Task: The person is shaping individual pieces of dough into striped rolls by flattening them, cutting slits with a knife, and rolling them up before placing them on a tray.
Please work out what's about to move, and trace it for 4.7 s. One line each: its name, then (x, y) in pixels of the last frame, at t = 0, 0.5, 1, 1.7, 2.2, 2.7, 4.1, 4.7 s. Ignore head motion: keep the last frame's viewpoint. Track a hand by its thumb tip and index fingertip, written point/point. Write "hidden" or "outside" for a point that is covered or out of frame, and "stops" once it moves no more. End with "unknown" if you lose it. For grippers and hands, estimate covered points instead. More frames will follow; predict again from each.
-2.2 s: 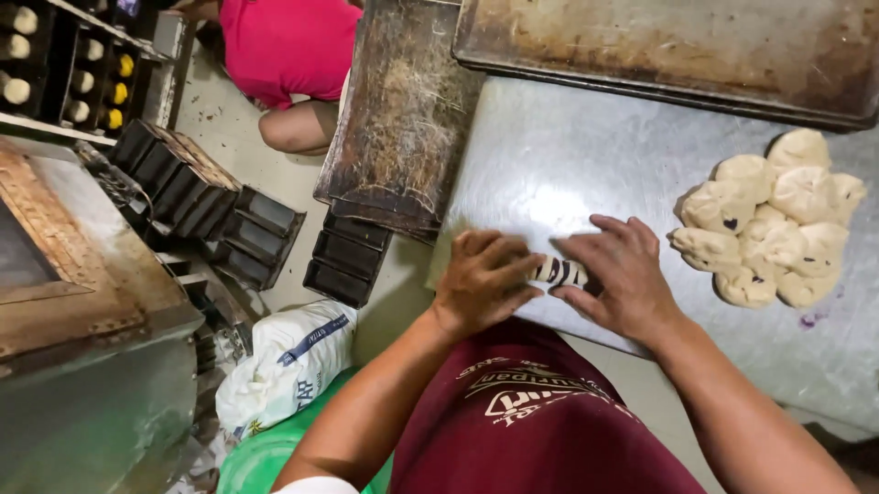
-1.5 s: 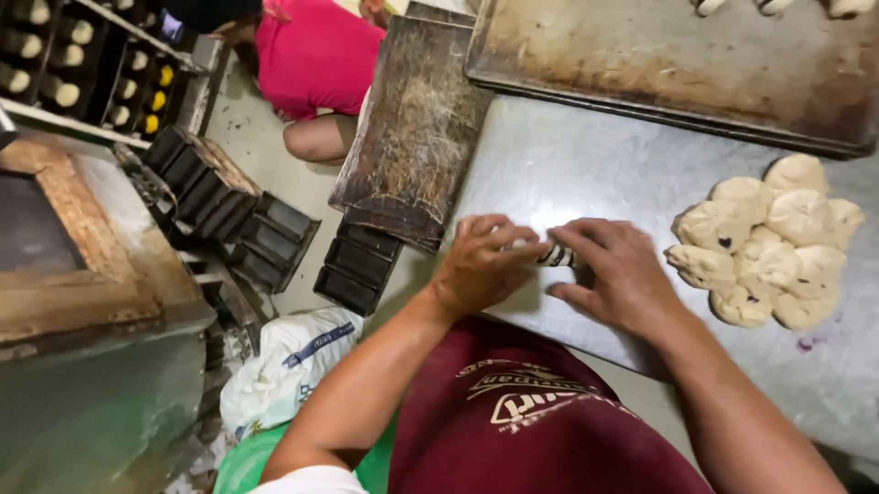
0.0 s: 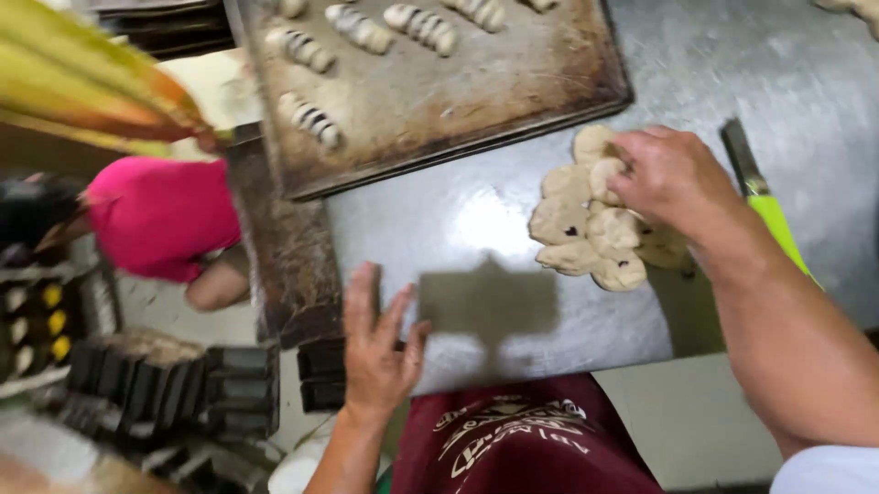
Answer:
dough piece for a striped roll: (608, 180) (624, 227) (415, 340) (411, 283) (417, 284) stops
knife with green handle: (765, 209) hidden hidden hidden (729, 182) (720, 246) (440, 307) (460, 308)
left hand: (425, 318)/(407, 285) (362, 428)/(328, 401) (449, 400)/(429, 367) (471, 319)/(452, 293) (473, 350)/(427, 287) (383, 337)/(372, 321) (409, 331)/(409, 301) (425, 325)/(418, 293)
right hand: (617, 176)/(625, 160) (637, 253)/(614, 217) (477, 308)/(478, 294) (387, 261)/(386, 249) (686, 224)/(685, 199) (691, 268)/(705, 215) (459, 374)/(432, 317) (474, 377)/(449, 315)

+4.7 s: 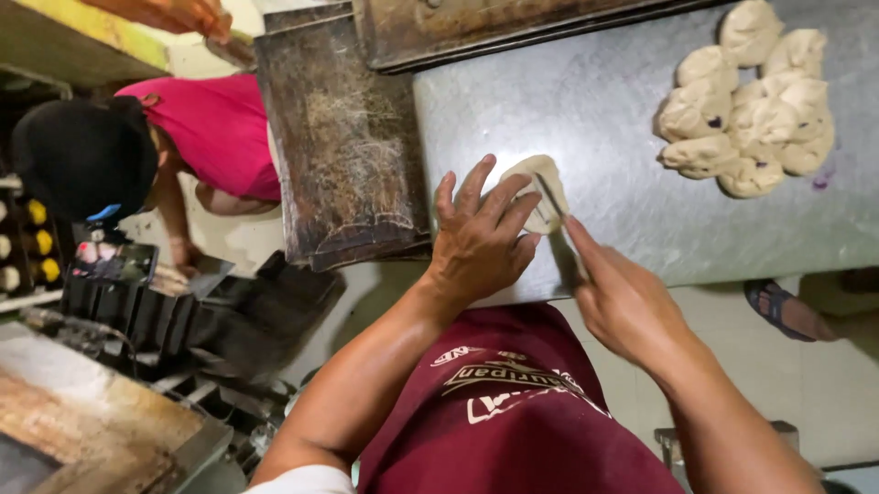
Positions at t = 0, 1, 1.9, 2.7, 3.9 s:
dough piece for a striped roll: (534, 193) (548, 187) (548, 220) (549, 198) outside
left hand: (534, 234)/(534, 196) (544, 202)/(525, 172) (568, 257)/(538, 217) (539, 217)/(538, 190) (451, 160)/(430, 93)

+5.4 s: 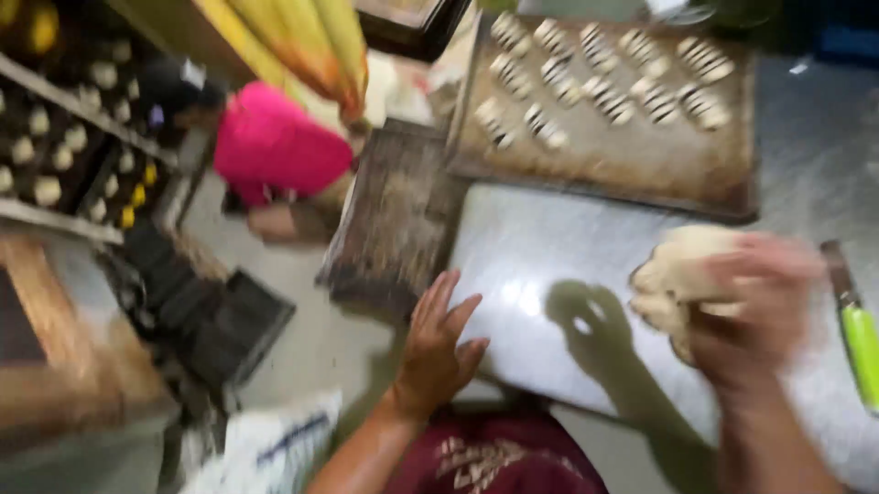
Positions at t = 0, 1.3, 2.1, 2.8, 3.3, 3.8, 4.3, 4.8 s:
dough piece for a striped roll: (703, 261) (553, 280) (544, 278) (544, 280) (546, 279) (554, 280) (553, 283) (549, 334)
knife with green handle: (854, 324) (865, 338) (544, 319) (554, 302) (612, 400) hidden hidden hidden
left hand: (491, 336)/(483, 295) (553, 324)/(550, 257) (513, 318)/(523, 283) (530, 318)/(543, 281) (540, 314)/(553, 277) (548, 288)/(550, 261) (557, 299)/(546, 258) (546, 348)/(539, 314)
right hand: (699, 266)/(700, 255) (854, 339)/(859, 308) (530, 368)/(546, 308) (540, 355)/(557, 296) (604, 422)/(625, 358) (764, 340)/(764, 314) (563, 264)/(561, 263) (559, 315)/(568, 318)

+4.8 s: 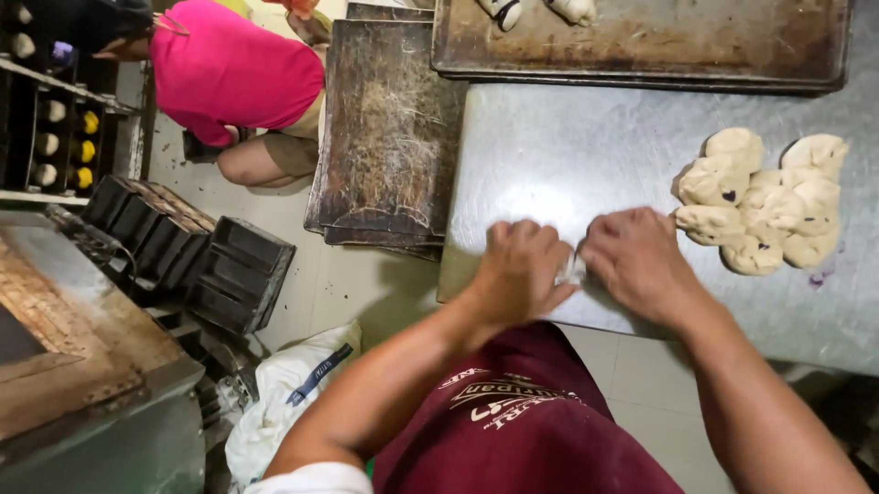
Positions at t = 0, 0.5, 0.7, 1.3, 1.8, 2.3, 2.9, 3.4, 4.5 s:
dough piece for a striped roll: (571, 268) (570, 229) (578, 241) (550, 219) outside (618, 0) stops
dough piece for a striped roll: (814, 156) (814, 156) (814, 156) (814, 156) (814, 156) (812, 148) (811, 148) (543, 197) (583, 197)
left hand: (568, 283)/(559, 247) (571, 243)/(561, 219) (562, 252)/(563, 231) (530, 244)/(549, 180) (476, 190)/(479, 147) (638, 209)/(640, 168) (561, 251)/(559, 209) (594, 254)/(589, 226) (530, 223)/(526, 183)
right hand: (582, 246)/(591, 246) (578, 247)/(578, 222) (579, 261)/(577, 231) (573, 267)/(573, 211) outside (822, 145)/(811, 125) (778, 196)/(799, 156) (530, 159)/(535, 139) (786, 384)/(859, 330)

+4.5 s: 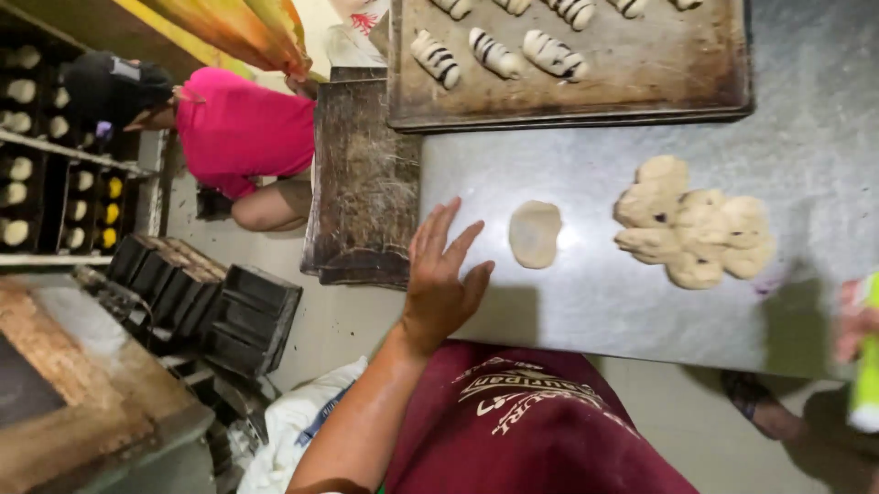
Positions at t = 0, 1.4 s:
knife with green handle: (867, 343) (548, 333)
left hand: (490, 260)/(482, 225) (519, 282)/(530, 237)
right hand: (742, 401)/(795, 345) (546, 333)/(556, 276)

